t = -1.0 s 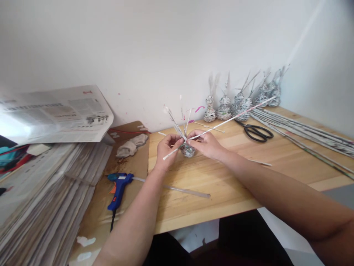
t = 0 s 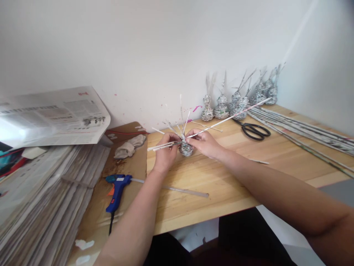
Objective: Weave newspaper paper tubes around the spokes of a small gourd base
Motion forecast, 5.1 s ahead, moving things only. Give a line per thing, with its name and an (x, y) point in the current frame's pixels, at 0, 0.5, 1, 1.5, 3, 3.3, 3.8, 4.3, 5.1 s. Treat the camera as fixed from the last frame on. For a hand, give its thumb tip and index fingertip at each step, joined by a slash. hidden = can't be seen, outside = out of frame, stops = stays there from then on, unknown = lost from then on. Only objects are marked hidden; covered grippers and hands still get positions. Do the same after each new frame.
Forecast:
left hand: (179, 142)/(179, 140) (178, 143)/(181, 142) (181, 143)/(182, 144) (181, 140)/(179, 142) (186, 143)/(184, 144) (187, 144)/(185, 145) (184, 144)/(181, 145) (185, 142)/(182, 142) (184, 140)/(179, 141)

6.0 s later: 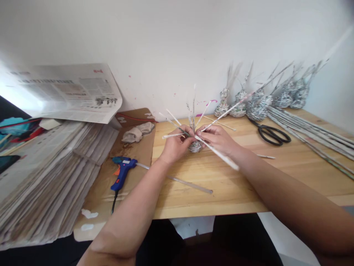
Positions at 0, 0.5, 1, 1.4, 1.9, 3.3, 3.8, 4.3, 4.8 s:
left hand: (196, 138)/(193, 137) (192, 136)/(192, 130) (193, 141)/(195, 133) (192, 136)/(191, 131) (193, 136)/(190, 131) (193, 138)/(190, 139) (188, 131)/(181, 126) (191, 138)/(195, 130) (192, 138)/(196, 130)

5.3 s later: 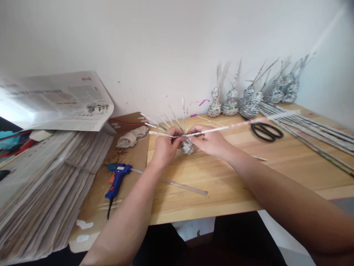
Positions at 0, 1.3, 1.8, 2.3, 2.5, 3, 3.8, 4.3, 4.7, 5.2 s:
left hand: (184, 138)/(183, 136) (178, 138)/(182, 140) (187, 142)/(189, 143) (188, 142)/(190, 144) (190, 143)/(193, 145) (190, 143)/(193, 145) (186, 140)/(186, 141) (187, 142)/(189, 143) (188, 139)/(185, 137) (185, 139)/(185, 138)
right hand: (189, 137)/(187, 137) (192, 138)/(183, 136) (191, 136)/(187, 133) (193, 132)/(194, 130) (195, 132)/(186, 128) (195, 135)/(192, 136) (193, 133)/(193, 134) (194, 133)/(193, 134) (191, 129)/(196, 130) (185, 141)/(189, 132)

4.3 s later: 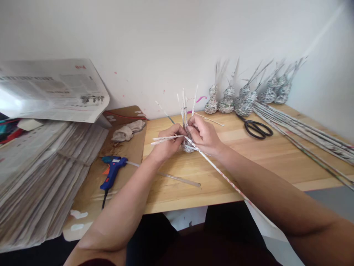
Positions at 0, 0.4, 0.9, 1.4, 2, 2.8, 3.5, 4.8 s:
left hand: (182, 137)/(184, 138) (184, 134)/(181, 132) (181, 134)/(181, 133) (178, 134)/(181, 134) (184, 136)/(182, 135) (184, 135)/(181, 137) (181, 129)/(178, 132) (183, 136)/(179, 138)
right hand: (189, 128)/(189, 129) (187, 125)/(192, 126) (181, 136)/(185, 127) (185, 138)/(189, 141) (189, 126)/(192, 128) (183, 131)/(184, 131) (183, 129)/(189, 129) (186, 131)/(184, 133)

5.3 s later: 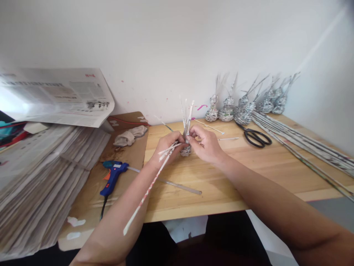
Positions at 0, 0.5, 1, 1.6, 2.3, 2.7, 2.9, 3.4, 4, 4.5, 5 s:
left hand: (187, 145)/(182, 146) (188, 146)/(184, 140) (188, 144)/(185, 140) (186, 142)/(184, 139) (188, 143)/(183, 141) (187, 143)/(185, 137) (186, 144)/(186, 137) (185, 140)/(185, 134) (185, 139)/(182, 140) (185, 141)/(181, 137) (186, 143)/(182, 133)

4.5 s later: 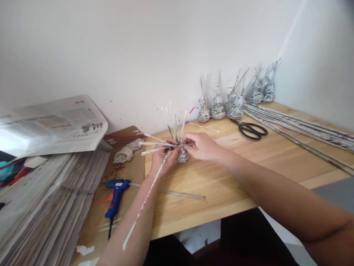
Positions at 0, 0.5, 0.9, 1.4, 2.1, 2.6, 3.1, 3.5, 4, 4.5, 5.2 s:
left hand: (180, 148)/(176, 145) (181, 149)/(176, 140) (182, 149)/(175, 141) (180, 145)/(175, 144) (176, 142)/(173, 145) (174, 141)/(171, 145) (178, 145)/(176, 147) (180, 148)/(180, 151) (178, 148)/(185, 146) (178, 147)/(180, 147) (182, 146)/(176, 145)

